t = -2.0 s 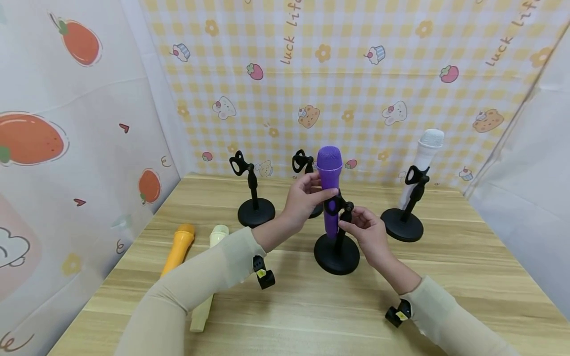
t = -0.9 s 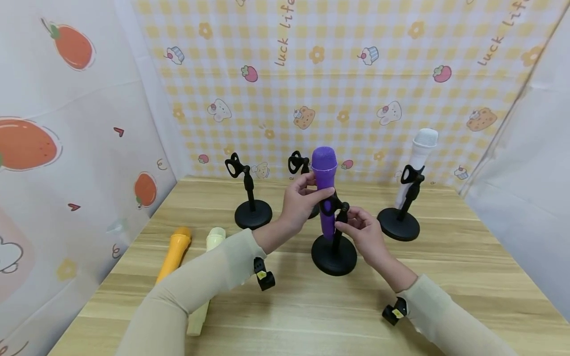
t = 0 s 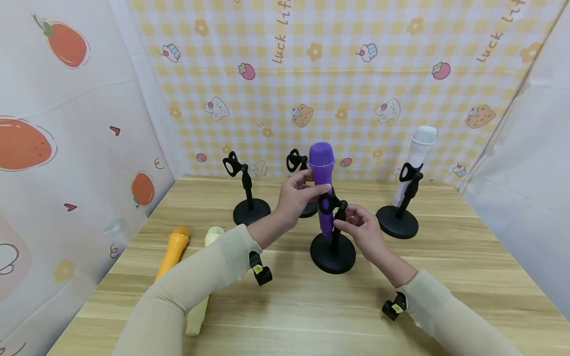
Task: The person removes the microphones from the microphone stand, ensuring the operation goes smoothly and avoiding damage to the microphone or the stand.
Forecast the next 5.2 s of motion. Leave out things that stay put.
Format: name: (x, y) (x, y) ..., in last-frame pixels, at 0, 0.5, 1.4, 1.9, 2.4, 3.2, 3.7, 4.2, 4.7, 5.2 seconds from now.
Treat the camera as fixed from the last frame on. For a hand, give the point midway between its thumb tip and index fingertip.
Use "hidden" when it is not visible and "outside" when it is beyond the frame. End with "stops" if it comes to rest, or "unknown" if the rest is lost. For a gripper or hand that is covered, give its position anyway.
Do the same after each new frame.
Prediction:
purple microphone: (324, 187) (324, 185) (321, 184) (319, 181) (318, 179) (314, 177) (289, 170) (289, 173) (289, 178) (289, 186)
left hand: (324, 179) (323, 177) (320, 174) (317, 170) (315, 167) (310, 165) (283, 154) (282, 158) (285, 162) (286, 168)

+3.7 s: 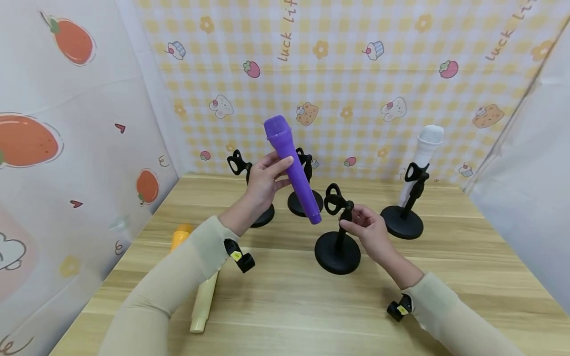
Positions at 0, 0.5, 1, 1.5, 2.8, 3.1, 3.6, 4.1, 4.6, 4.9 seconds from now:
purple microphone: (294, 169) (294, 172) (294, 177) (294, 185) (288, 213) (285, 219) (280, 233) (272, 246) (268, 255) (266, 258)
black microphone stand: (341, 233) (341, 233) (341, 233) (341, 233) (343, 228) (345, 224) (348, 211) (351, 200) (354, 189) (355, 185)
left hand: (288, 153) (287, 157) (290, 161) (291, 167) (285, 191) (283, 197) (279, 211) (271, 222) (268, 232) (267, 235)
right hand: (340, 217) (340, 217) (341, 217) (341, 217) (345, 211) (347, 206) (352, 191) (355, 179) (356, 167) (355, 162)

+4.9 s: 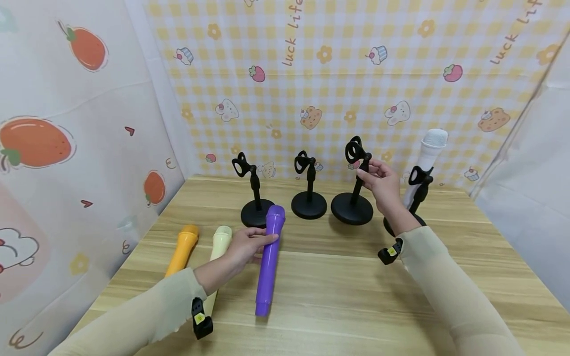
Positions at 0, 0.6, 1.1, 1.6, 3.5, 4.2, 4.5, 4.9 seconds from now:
purple microphone: (269, 259) (266, 265) (264, 271) (263, 272) hidden (261, 277) stops
left hand: (270, 236) (268, 243) (266, 247) (263, 247) unknown

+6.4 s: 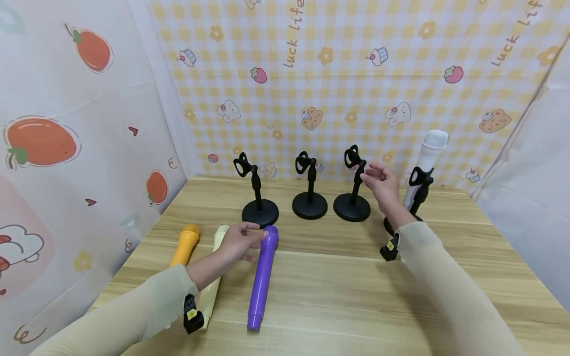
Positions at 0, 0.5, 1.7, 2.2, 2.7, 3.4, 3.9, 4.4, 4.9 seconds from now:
left hand: (260, 231) (278, 219) (347, 199) (366, 185) (385, 172) (414, 164) (421, 163) stops
right hand: (364, 169) (369, 173) (395, 193) (415, 193) (427, 191) (422, 189) stops

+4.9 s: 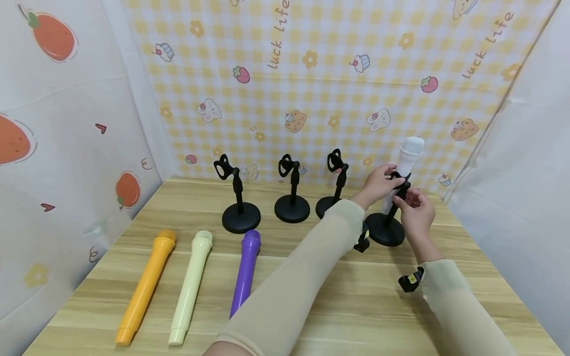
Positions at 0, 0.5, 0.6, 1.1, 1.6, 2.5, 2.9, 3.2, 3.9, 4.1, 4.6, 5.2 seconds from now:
white microphone: (401, 175) (399, 172) (398, 172) (395, 171) (388, 173) (376, 178) (371, 182) (365, 185) (357, 194) (355, 196) (352, 201) (348, 206)
black microphone stand: (393, 211) (392, 209) (391, 209) (389, 209) (383, 212) (375, 219) (372, 222) (368, 226) (360, 233) (361, 236) (358, 239) (356, 243)
left hand: (400, 171) (398, 169) (397, 169) (393, 167) (388, 169) (376, 174) (371, 178) (366, 182) (356, 192) (354, 195) (349, 201) (347, 207)
right hand: (398, 193) (397, 191) (396, 191) (394, 192) (389, 195) (381, 203) (377, 206) (373, 208) (366, 217) (365, 219) (364, 224) (361, 229)

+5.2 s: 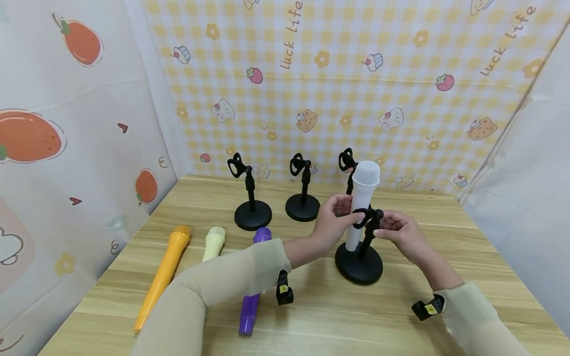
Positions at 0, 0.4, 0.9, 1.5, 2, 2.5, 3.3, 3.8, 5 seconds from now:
left hand: (357, 206) (355, 208) (354, 209) (356, 203) (361, 198) (362, 198) (361, 195) (360, 194) (355, 189)

